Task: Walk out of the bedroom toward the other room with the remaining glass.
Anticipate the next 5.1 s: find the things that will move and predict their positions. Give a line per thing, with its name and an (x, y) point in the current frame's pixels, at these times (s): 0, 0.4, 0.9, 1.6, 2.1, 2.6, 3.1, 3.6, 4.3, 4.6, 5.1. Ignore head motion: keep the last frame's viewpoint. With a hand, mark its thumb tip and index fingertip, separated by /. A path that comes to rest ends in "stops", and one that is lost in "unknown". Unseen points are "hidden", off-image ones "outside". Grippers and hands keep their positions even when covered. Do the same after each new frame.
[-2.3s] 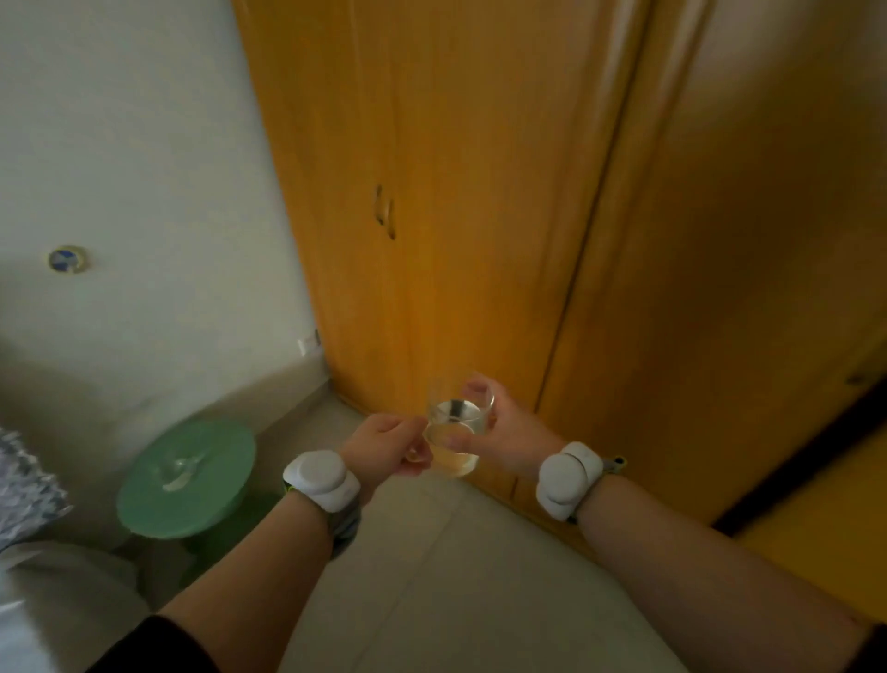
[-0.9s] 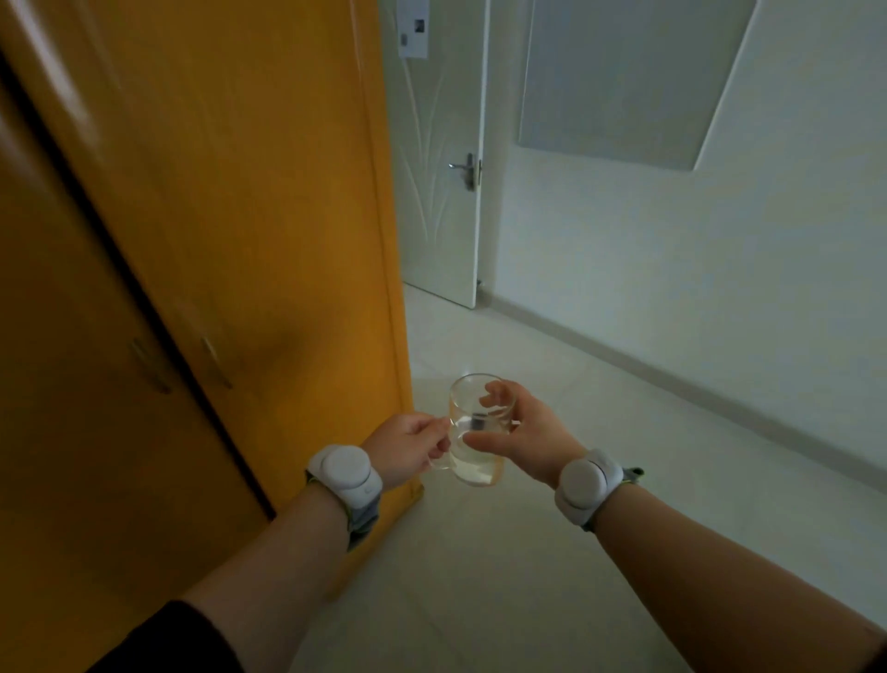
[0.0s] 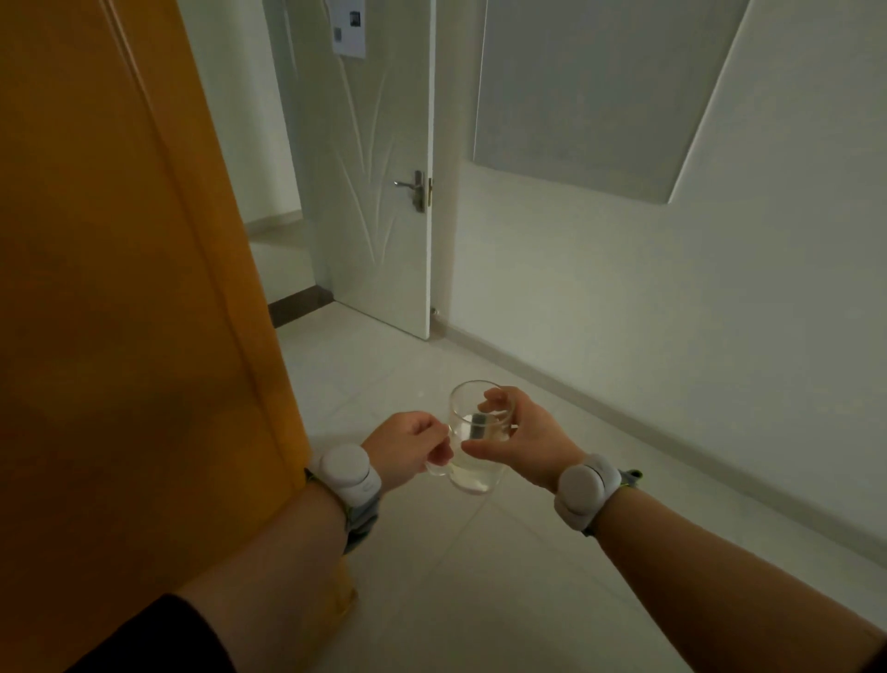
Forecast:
clear glass mug: (477, 436) (486, 349) (484, 273) (404, 228) (375, 200) (339, 182) (294, 170) (275, 156) (230, 142) (218, 137) (206, 129)
left hand: (443, 427)/(449, 449) (454, 327)/(465, 350) (468, 255)/(474, 279) (382, 222)/(391, 232) (360, 198)/(366, 205) (326, 182)/(332, 186) (283, 168)/(288, 170) (266, 154)/(269, 160) (222, 140)/(225, 142) (211, 134)/(213, 137) (198, 127)/(200, 131)
right hand: (463, 443)/(482, 395) (474, 351)/(490, 321) (477, 278)/(479, 256) (398, 227)/(401, 215) (370, 198)/(370, 188) (335, 181)/(332, 172) (290, 170)/(290, 164) (272, 153)/(270, 148) (228, 142)/(225, 137) (216, 137)/(215, 132) (203, 129)/(199, 124)

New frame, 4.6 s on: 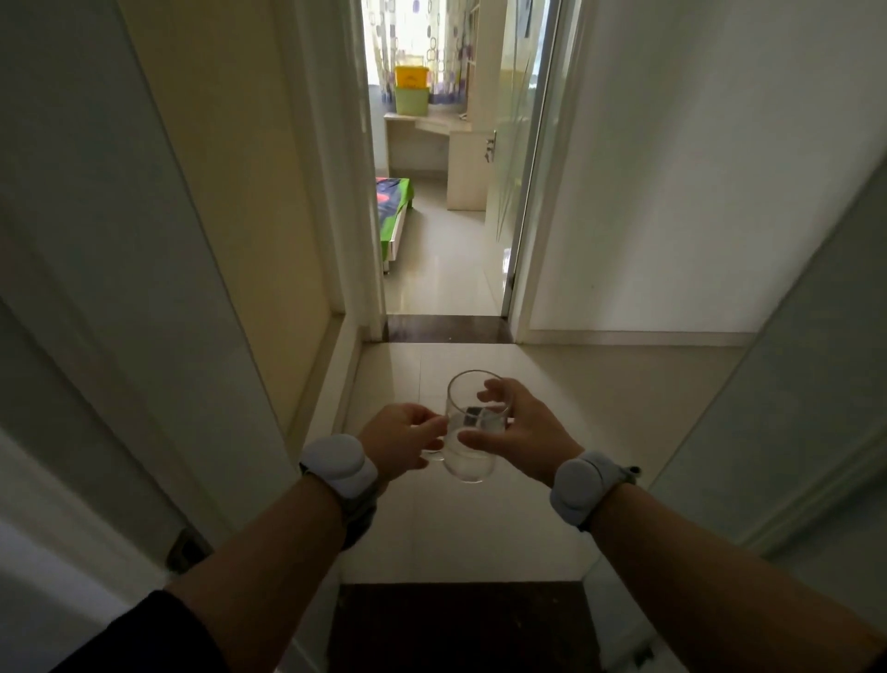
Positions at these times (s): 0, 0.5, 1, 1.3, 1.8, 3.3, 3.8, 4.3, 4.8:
clear glass mug: (473, 426) (492, 305) (448, 253) (439, 222) (457, 191) (451, 137) (438, 133) (438, 126) (440, 118)
left hand: (449, 413)/(449, 425) (472, 296)/(473, 308) (431, 248)/(432, 256) (426, 216)/(427, 223) (446, 187)/(447, 194) (444, 135)/(444, 138) (433, 129)/(432, 136) (433, 123)/(432, 129) (434, 117)/(434, 120)
right hand: (460, 433)/(481, 382) (481, 306)/(488, 278) (439, 253)/(446, 235) (430, 223)/(440, 206) (452, 193)/(457, 183) (448, 136)/(450, 130) (436, 133)/(439, 128) (435, 126)/(439, 122) (437, 117)/(440, 113)

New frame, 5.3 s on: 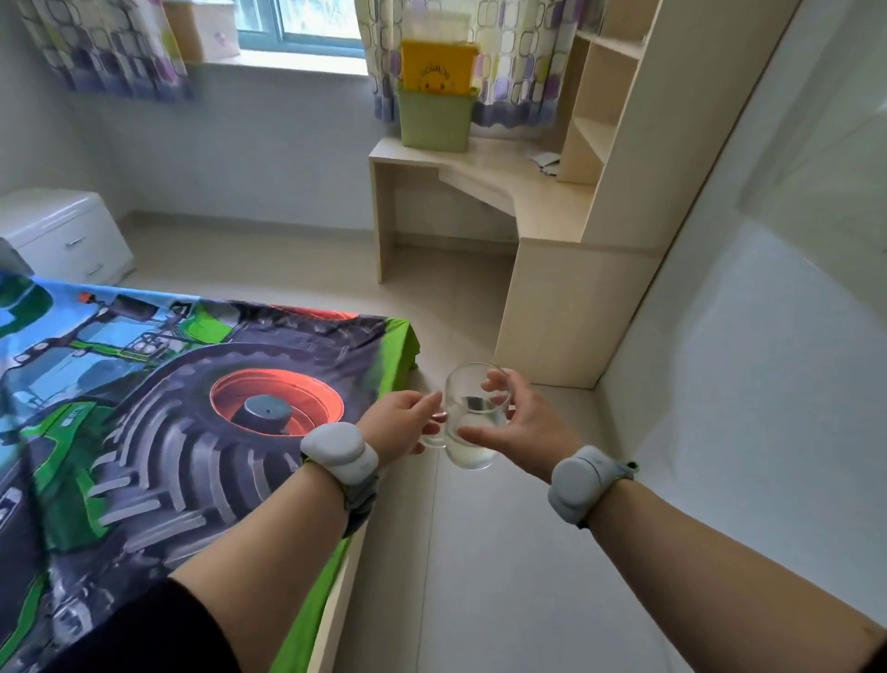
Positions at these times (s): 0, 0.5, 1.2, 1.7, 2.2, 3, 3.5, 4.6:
clear glass mug: (474, 416) (510, 281) (474, 209) (460, 174) (435, 146) (382, 124) (357, 109) (237, 87)
left hand: (440, 391)/(447, 412) (495, 260)/(490, 286) (464, 194)/(461, 215) (451, 164)/(450, 181) (424, 140)/(426, 151) (373, 115)/(373, 131) (348, 103)/(352, 114) (225, 87)/(231, 90)
right hand: (457, 432)/(481, 375) (501, 288)/(512, 257) (469, 211)/(474, 194) (455, 172)/(462, 160) (432, 146)/(430, 136) (380, 122)/(376, 114) (358, 109)/(347, 101) (237, 85)/(225, 76)

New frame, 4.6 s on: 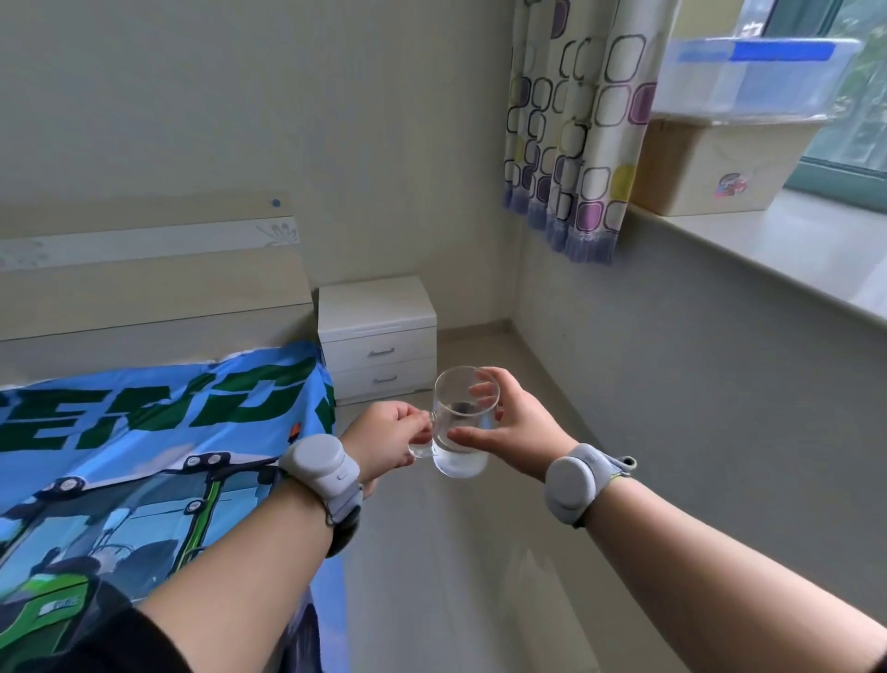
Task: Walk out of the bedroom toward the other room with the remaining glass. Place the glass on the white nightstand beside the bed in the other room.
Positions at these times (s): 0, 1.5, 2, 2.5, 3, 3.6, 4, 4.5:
clear glass mug: (463, 422) (359, 242) (355, 226) (337, 231) (339, 248) (344, 276) (342, 282) (343, 286)
left hand: (426, 411)/(432, 425) (343, 242)/(344, 246) (341, 227)/(343, 233) (327, 233)/(328, 237) (325, 250)/(330, 254) (333, 278)/(336, 281) stops
right hand: (448, 432)/(471, 371) (350, 241)/(362, 219) (348, 224)/(354, 208) (331, 231)/(339, 218) (333, 248)/(341, 239) (343, 278)/(345, 270) (342, 284)/(344, 278) (342, 290)/(346, 282)

